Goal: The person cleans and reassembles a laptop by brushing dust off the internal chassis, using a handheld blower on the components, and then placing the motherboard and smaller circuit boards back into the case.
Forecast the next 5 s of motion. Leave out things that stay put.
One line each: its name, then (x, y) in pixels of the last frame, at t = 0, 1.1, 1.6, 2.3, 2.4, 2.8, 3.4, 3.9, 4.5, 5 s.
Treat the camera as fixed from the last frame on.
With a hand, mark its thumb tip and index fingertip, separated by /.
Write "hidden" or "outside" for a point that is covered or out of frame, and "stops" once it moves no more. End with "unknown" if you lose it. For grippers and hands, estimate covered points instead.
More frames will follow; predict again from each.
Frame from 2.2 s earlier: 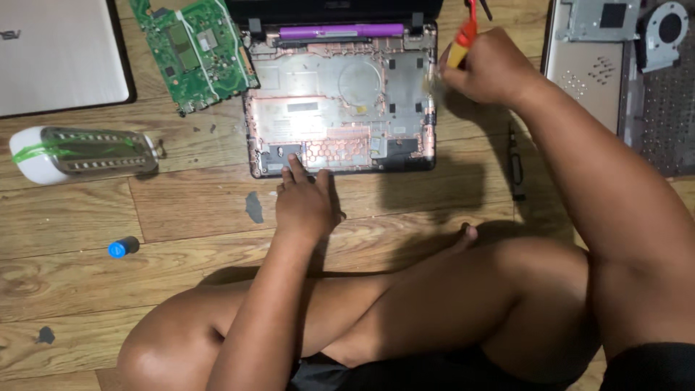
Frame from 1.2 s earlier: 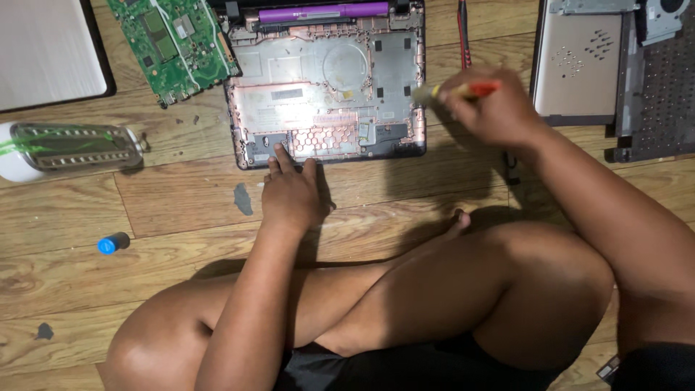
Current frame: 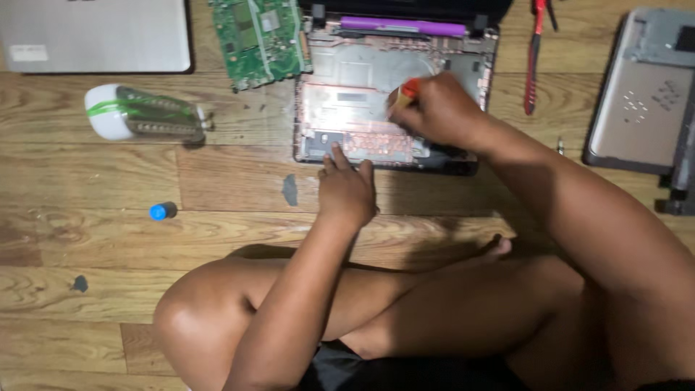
yellow and orange paintbrush: (403, 98) (302, 127) (274, 129) (283, 132) (295, 108) (405, 20) (369, 53) outside (370, 45) (379, 51)
left hand: (375, 205)/(361, 162) (368, 186)/(358, 165) (371, 178)/(361, 155) (375, 177)/(361, 160) (375, 182)/(360, 167) (364, 194)/(355, 167) (364, 191)/(357, 169) (368, 176)/(359, 169) (367, 184)/(361, 173) (350, 143)/(333, 131)
right hand: (391, 113)/(395, 107) (292, 119)/(294, 121) (255, 138)/(257, 133) (268, 141)/(274, 141) (276, 120)/(283, 122) (378, 35)/(388, 32) (359, 47)/(369, 46) outside (356, 43)/(354, 47) (372, 41)/(367, 46)

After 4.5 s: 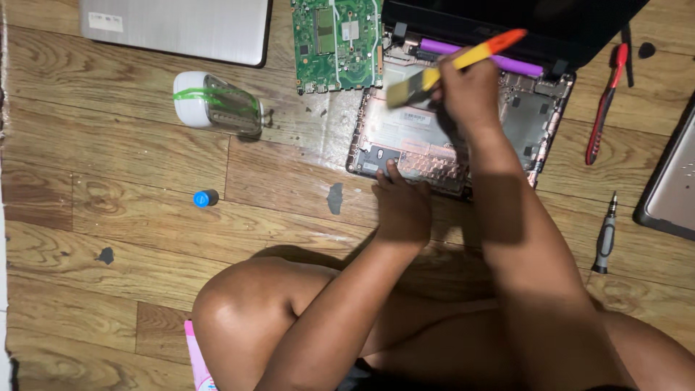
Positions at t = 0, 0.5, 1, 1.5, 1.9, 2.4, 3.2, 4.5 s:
yellow and orange paintbrush: (454, 65) (458, 72) (460, 68) (462, 70) (442, 77) (426, 80) (428, 73) (447, 85)
green laptop motherboard: (338, 42) (338, 42) (342, 44) (345, 46) (346, 49) (345, 53) (350, 51) (354, 47)
left hand: (420, 199)/(414, 188) (414, 158)/(396, 142) (343, 79)/(349, 95) (348, 72)/(353, 82) (348, 67)/(347, 80) (348, 68)/(350, 81) (347, 67)/(350, 81) (355, 68)/(354, 80)
right hand: (440, 61)/(437, 64) (454, 61)/(446, 65) (466, 56)/(452, 65) (466, 59)/(453, 64) (430, 68)/(431, 71) (416, 70)/(415, 76) (418, 66)/(418, 70) (431, 84)/(432, 84)

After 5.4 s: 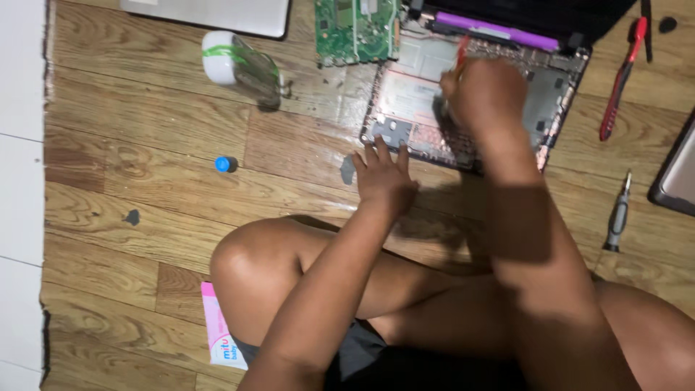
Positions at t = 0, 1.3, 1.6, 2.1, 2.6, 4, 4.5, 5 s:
yellow and orange paintbrush: (457, 74) (367, 163) (596, 84) (625, 8) (544, 85) (605, 155) stops
left hand: (417, 181)/(401, 142) (421, 173)/(400, 132) (425, 181)/(398, 132) (427, 181)/(402, 129) (429, 178)/(402, 126) (435, 179)/(412, 124) (437, 177)/(410, 122) (435, 183)/(409, 126)
right hand: (442, 79)/(455, 85) (380, 174)/(371, 154) (572, 92)/(592, 110) (611, 9)/(612, 8) (526, 97)/(531, 97) outside outside outside

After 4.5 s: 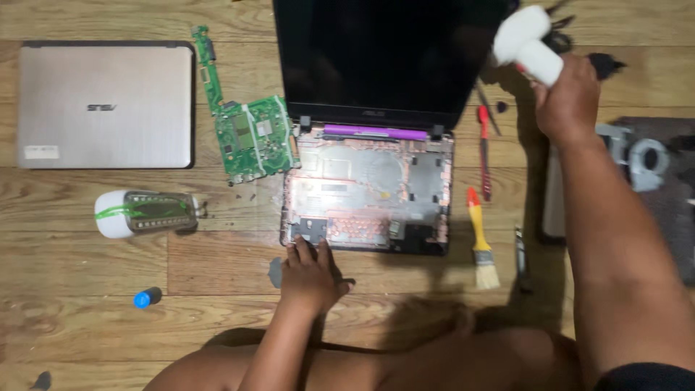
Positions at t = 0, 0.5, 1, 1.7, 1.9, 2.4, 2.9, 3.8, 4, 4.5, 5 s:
white handheld blower: (530, 49) (645, 70) (624, 62) (596, 49) (598, 50) (568, 25) (427, 8) (356, 117) (338, 122) (335, 122) (336, 138)
left hand: (351, 286)/(319, 238) (350, 293)/(318, 243) (355, 295)/(321, 244) (359, 295)/(324, 246) (357, 283)/(323, 246) (351, 255)/(309, 232) (352, 251)/(315, 238) (345, 240)/(309, 227) (345, 239)/(311, 226) (346, 240)/(310, 226) (343, 237)/(306, 219)
right hand: (538, 85)/(560, 61) (641, 109)/(616, 82) (662, 81)/(588, 75) (645, 75)/(563, 60) (623, 74)/(567, 59) (560, 54)/(537, 42) (427, 37)/(410, 26) (353, 133)/(361, 121) (334, 138)/(342, 120) (329, 139)/(342, 120) (335, 155)/(344, 136)

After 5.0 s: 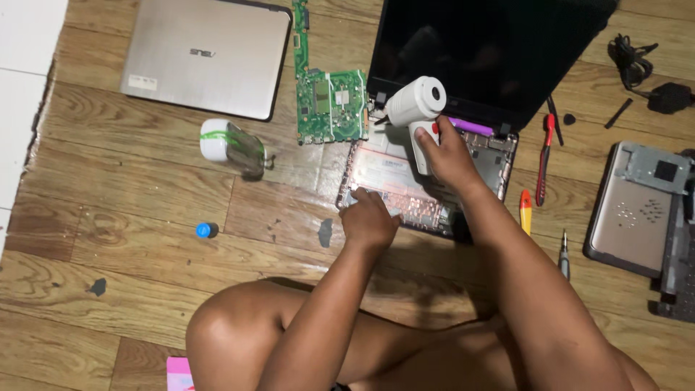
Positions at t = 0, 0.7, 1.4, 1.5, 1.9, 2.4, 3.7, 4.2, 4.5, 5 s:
white handheld blower: (419, 116) (408, 165) (408, 183) (426, 177) (493, 201) (442, 192) (487, 213) (513, 228) (537, 235) (548, 239)
left hand: (400, 216)/(366, 195) (402, 230)/(371, 192) (401, 240)/(375, 197) stops
right hand: (417, 131)/(424, 118) (406, 180)/(414, 170) (408, 197)/(414, 184) (425, 193)/(431, 182) (490, 220)/(496, 205) (440, 213)/(445, 185) (490, 238)/(490, 210) (517, 250)/(512, 221) (544, 257)/(541, 230) (553, 261)/(549, 232)

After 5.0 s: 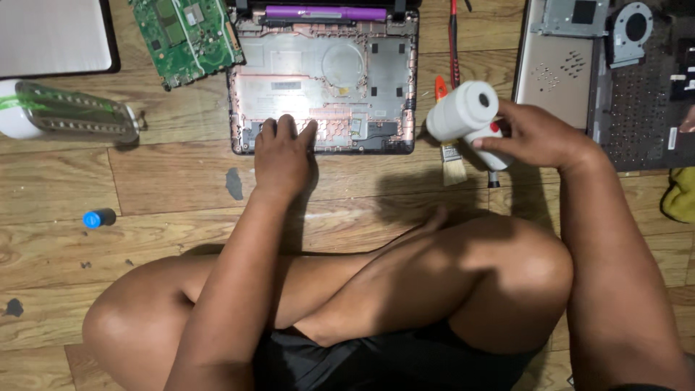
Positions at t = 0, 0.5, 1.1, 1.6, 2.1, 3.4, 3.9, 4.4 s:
white handheld blower: (470, 121) (469, 80) (465, 9) (457, 12) (438, 12) (331, 24) (319, 23) (314, 28)
right hand: (475, 146)/(473, 111) (469, 106)/(474, 76) (459, 37)/(469, 8) (451, 39)/(462, 8) (431, 41)/(443, 13) (330, 54)/(341, 22) (318, 52)/(327, 19) (313, 56)/(323, 22)

